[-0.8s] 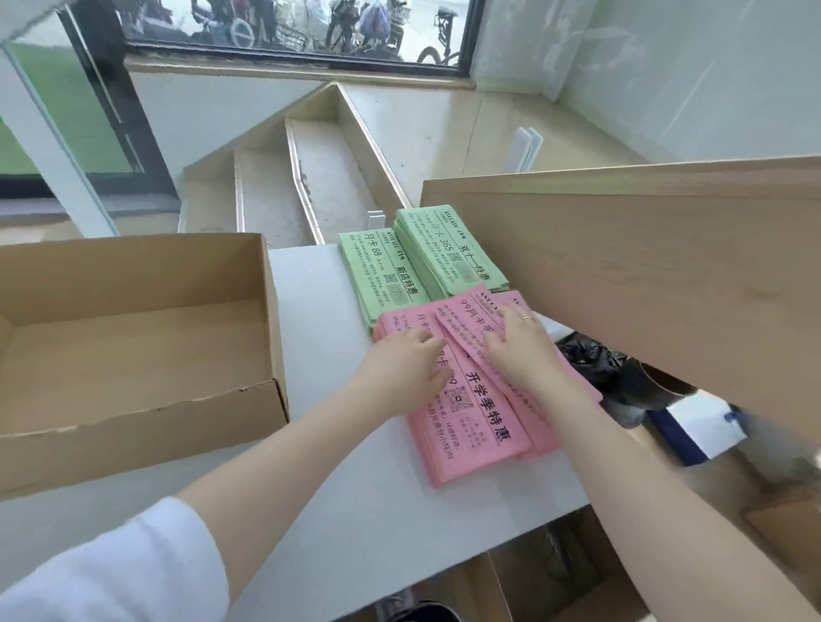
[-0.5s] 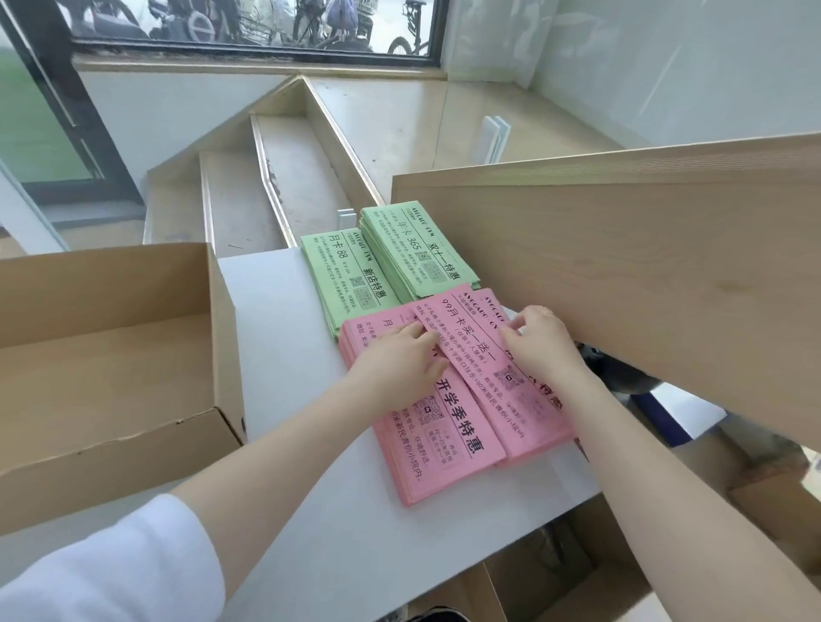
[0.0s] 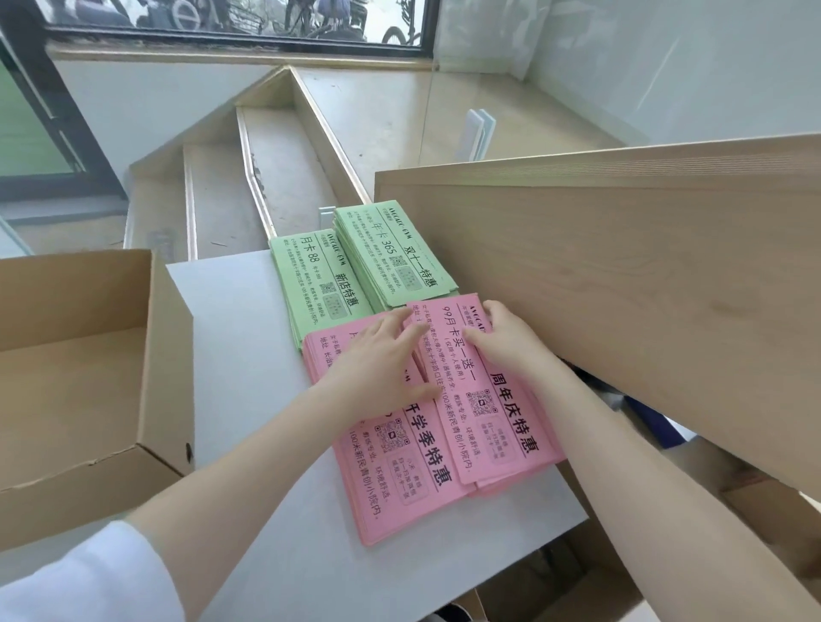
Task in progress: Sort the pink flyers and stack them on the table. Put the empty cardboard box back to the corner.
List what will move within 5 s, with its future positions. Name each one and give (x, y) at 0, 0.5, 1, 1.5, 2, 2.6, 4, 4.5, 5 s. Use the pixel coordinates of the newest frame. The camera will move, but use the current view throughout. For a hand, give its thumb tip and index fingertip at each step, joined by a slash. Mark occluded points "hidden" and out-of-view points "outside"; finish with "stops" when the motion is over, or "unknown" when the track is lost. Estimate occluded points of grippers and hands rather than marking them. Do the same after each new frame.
stack of pink anniversary flyers: (485, 389) (482, 392) (473, 379) (464, 398) (464, 398) (464, 398) hidden hidden hidden
empty shallow cardboard box: (77, 391) (77, 391) (77, 391) (77, 391) (77, 391) (90, 380) hidden hidden hidden
left hand: (446, 384)/(435, 313) (469, 429)/(470, 330) (503, 493)/(526, 398) (445, 435)/(456, 329) outside outside unknown
right hand: (466, 324)/(473, 308) (468, 315)/(472, 311) (520, 392)/(501, 393) (451, 368)/(445, 342) (92, 385)/(123, 372) (150, 386)/(162, 401) unknown

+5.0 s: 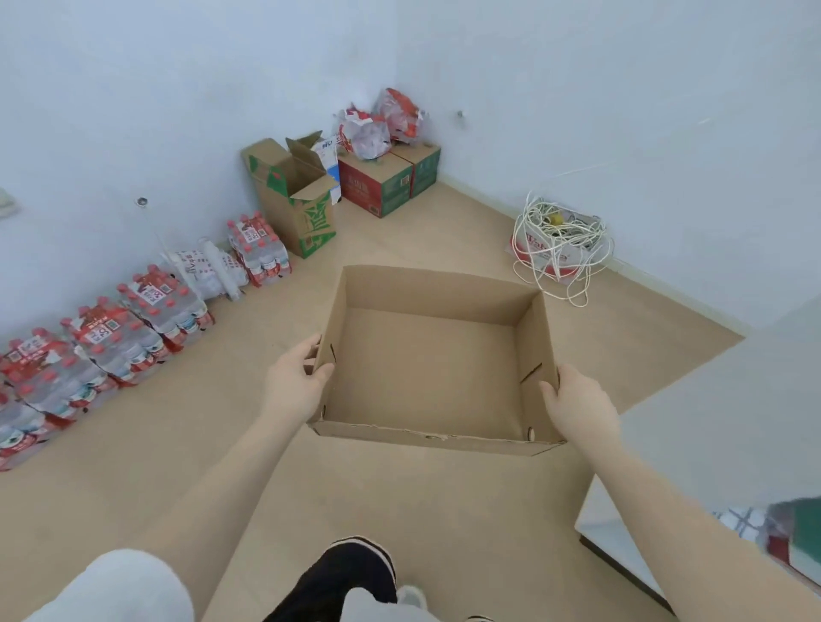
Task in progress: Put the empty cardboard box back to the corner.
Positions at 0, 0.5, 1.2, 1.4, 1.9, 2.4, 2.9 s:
empty shallow cardboard box: (434, 363) (421, 224) (414, 153) (410, 168) (386, 198) (370, 234) (354, 236)
left hand: (329, 366)/(331, 332) (354, 182)/(351, 168) (373, 107)/(366, 101) (364, 104)/(363, 100) (350, 133)/(348, 126) (369, 203)/(368, 214) (359, 225)/(356, 229)
right hand: (546, 381)/(555, 383) (489, 192)/(494, 195) (460, 103)/(458, 98) (452, 106)/(453, 101) (420, 160)/(418, 158) (401, 195)/(398, 194) (382, 210)/(384, 213)

